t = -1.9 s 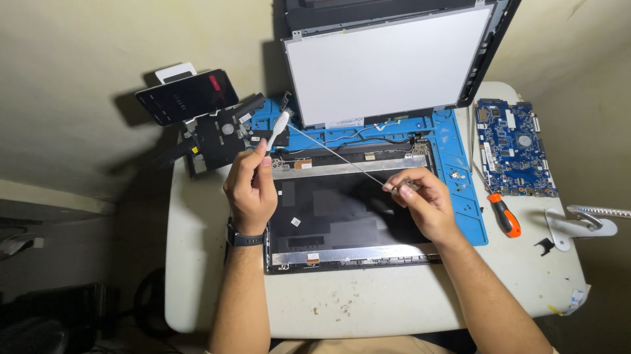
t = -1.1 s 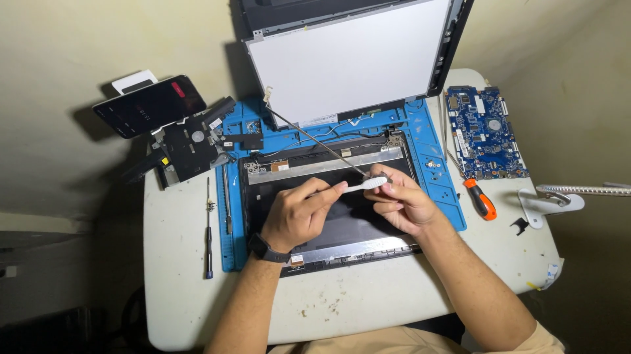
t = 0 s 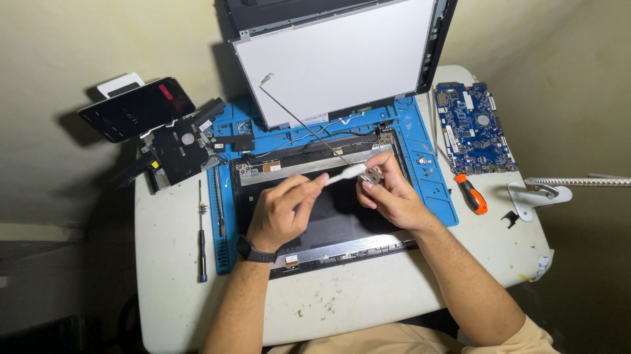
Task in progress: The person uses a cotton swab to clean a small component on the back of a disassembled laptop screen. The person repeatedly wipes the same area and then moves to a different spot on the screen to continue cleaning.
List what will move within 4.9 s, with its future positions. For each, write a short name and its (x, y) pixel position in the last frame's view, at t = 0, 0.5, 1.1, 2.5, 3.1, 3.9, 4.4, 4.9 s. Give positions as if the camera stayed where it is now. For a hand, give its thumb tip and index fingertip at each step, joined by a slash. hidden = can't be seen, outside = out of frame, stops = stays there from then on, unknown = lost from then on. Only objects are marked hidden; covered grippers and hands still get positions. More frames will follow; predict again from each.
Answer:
white toothbrush: (329, 181) (331, 185) (320, 178) (337, 182) (365, 189) (360, 189) (357, 189) (358, 194)
long metal laptop hinge bracket: (314, 134) (304, 151) (298, 155) (320, 136) (355, 114) (363, 98) stops
left hand: (316, 189)/(330, 181) (313, 191)/(329, 184) (304, 184)/(318, 174) (325, 193)/(338, 184) (352, 203)/(366, 191) (346, 200)/(357, 193) (343, 199)/(355, 191) (343, 203)/(354, 197)
right hand: (367, 183)/(365, 167) (358, 188)/(350, 186) (367, 173)/(348, 176) (396, 160)/(367, 154) (418, 156)/(381, 159) (420, 153)/(378, 156) (415, 151)/(381, 153) (414, 150)/(379, 150)

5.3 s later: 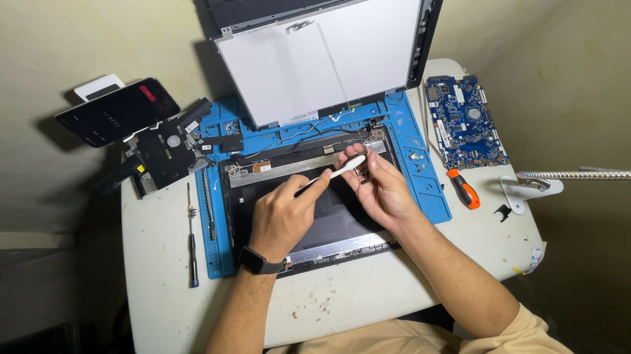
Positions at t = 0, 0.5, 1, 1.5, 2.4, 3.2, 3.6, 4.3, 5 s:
white toothbrush: (332, 175) (326, 180) (262, 160) (224, 149) (205, 149) (259, 224) (273, 225) (279, 235) (274, 220)
long metal laptop hinge bracket: (341, 87) (317, 110) (297, 145) (301, 140) (288, 163) (334, 201) stops
left hand: (310, 186)/(329, 178) (304, 188)/(324, 180) (249, 171)/(260, 159) (217, 163)/(221, 147) (199, 161)/(205, 145) (249, 240)/(256, 222) (265, 247)/(269, 226) (274, 266)/(275, 241) (268, 247)/(272, 224)
right hand: (375, 154)/(356, 145) (354, 169)/(338, 157) (342, 177)/(329, 174) (357, 167)/(345, 163) (353, 173)/(340, 171) (364, 190)/(384, 196) stops

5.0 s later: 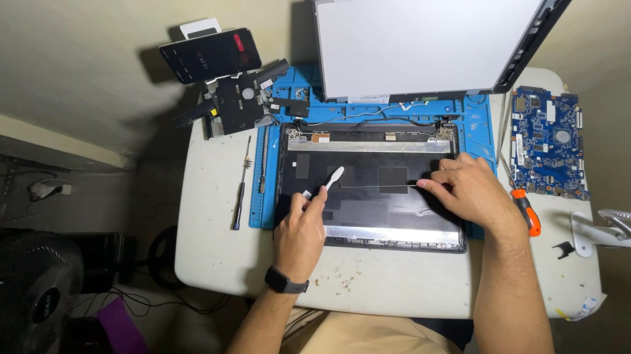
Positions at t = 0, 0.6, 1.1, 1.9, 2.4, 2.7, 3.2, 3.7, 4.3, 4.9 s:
white toothbrush: (326, 187) (327, 189) (330, 198) (313, 191) (317, 192) (315, 187) (357, 198) (343, 192) (317, 183) (345, 192)
long metal laptop hinge bracket: (388, 186) (389, 186) (390, 186) (372, 184) (362, 182) (359, 179) (354, 179) (363, 179) (371, 179) (362, 179)
left hand: (314, 211)/(323, 190) (317, 210)/(322, 192) (318, 221)/(326, 202) (302, 223)/(310, 195) (304, 226)/(314, 197) (304, 220)/(312, 193) (338, 229)/(354, 202) (328, 222)/(341, 196) (309, 206)/(315, 192) (333, 221)/(344, 198)
right hand: (421, 184)/(440, 197) (422, 184)/(442, 199) (423, 185)/(441, 200) (404, 186)/(418, 195) (386, 187)/(398, 193) (386, 186)/(398, 193) (384, 188)/(396, 193) (385, 187)/(400, 194) (398, 182)/(413, 195) (387, 185)/(399, 197)

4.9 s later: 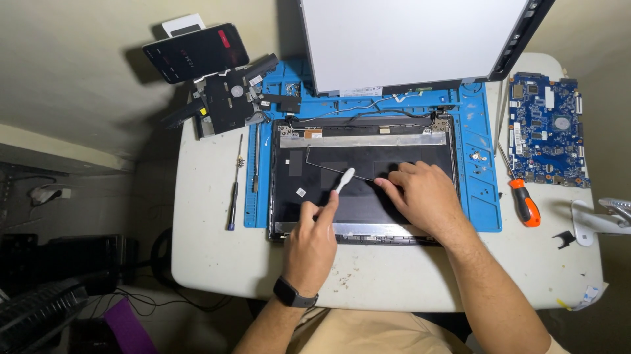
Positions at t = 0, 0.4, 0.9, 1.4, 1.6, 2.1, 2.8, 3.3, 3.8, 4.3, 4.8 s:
white toothbrush: (337, 191) (348, 189) (311, 173) (286, 173) (327, 177) (363, 180) (358, 163) (369, 165) (357, 164) (361, 161) (371, 167)
long metal laptop hinge bracket: (355, 176) (350, 170) (365, 166) (421, 98) (416, 106) (434, 121) (430, 121) (428, 121) (432, 117) (422, 111) (419, 105)
left hand: (326, 221)/(336, 197) (331, 220)/(345, 193) (300, 203)/(308, 181) (280, 194)/(282, 174) (319, 197)/(325, 177) (343, 195)/(359, 184) (336, 160)/(349, 168) (345, 166)/(359, 171) (332, 162)/(347, 168) (335, 159)/(351, 165) (346, 160)/(364, 169)
right hand: (380, 182)/(393, 194) (389, 174)/(399, 192) (403, 165)/(416, 191) (412, 155)/(405, 169) (396, 156)/(397, 158) (392, 164)/(394, 153) (391, 160)/(387, 154) (390, 160)/(387, 153) (391, 157)/(388, 151) (392, 153)/(387, 152) (388, 154)/(382, 155)

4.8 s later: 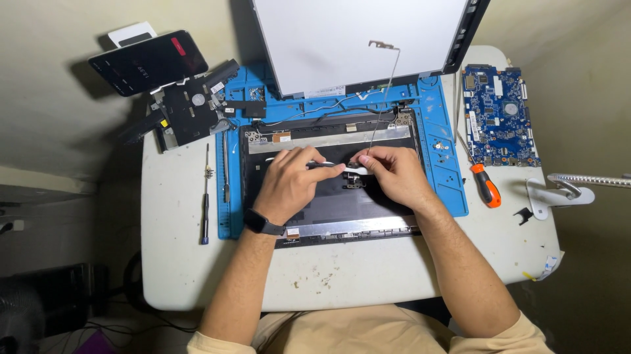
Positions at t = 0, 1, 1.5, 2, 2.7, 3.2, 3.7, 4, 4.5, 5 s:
white toothbrush: (343, 169) (339, 171) (335, 169) (332, 167) (341, 172) (335, 169) (335, 168) (335, 167) (345, 172) (331, 165)
long metal laptop hinge bracket: (383, 106) (381, 110) (399, 103) (383, 99) (379, 108) (388, 101) (378, 101) (387, 97) (380, 107) (396, 92)
left hand: (318, 165)/(336, 172) (313, 168)/(330, 175) (307, 166)/(327, 172) (305, 164)/(325, 171) (315, 170)/(332, 178) (307, 167)/(327, 172) (308, 166)/(329, 170) (307, 168)/(328, 171) (318, 171)/(339, 175) (303, 165)/(325, 167)

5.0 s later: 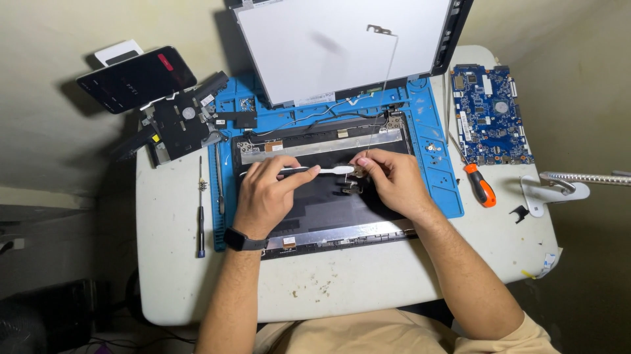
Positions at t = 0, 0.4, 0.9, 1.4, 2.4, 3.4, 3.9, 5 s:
white toothbrush: (321, 171) (327, 176) (329, 177) (326, 173) (287, 149) (316, 154) (264, 140) (285, 144)
long metal laptop hinge bracket: (382, 96) (371, 103) (374, 107) (369, 100) (319, 138) (322, 127) (323, 138) (324, 143)
left hand: (293, 172)/(315, 174) (301, 175)/(321, 178) (301, 175)/(323, 178) (297, 172)/(320, 176) (275, 158)/(284, 148) (302, 167)/(312, 157) (258, 157)/(261, 140) (273, 160)/(282, 145)
right hand: (359, 158)/(352, 161) (352, 158)/(346, 161) (354, 161)/(348, 165) (355, 159)/(347, 164) (359, 165)/(345, 171) (373, 155)/(349, 167) (366, 154)/(353, 173) (364, 157)/(354, 183)

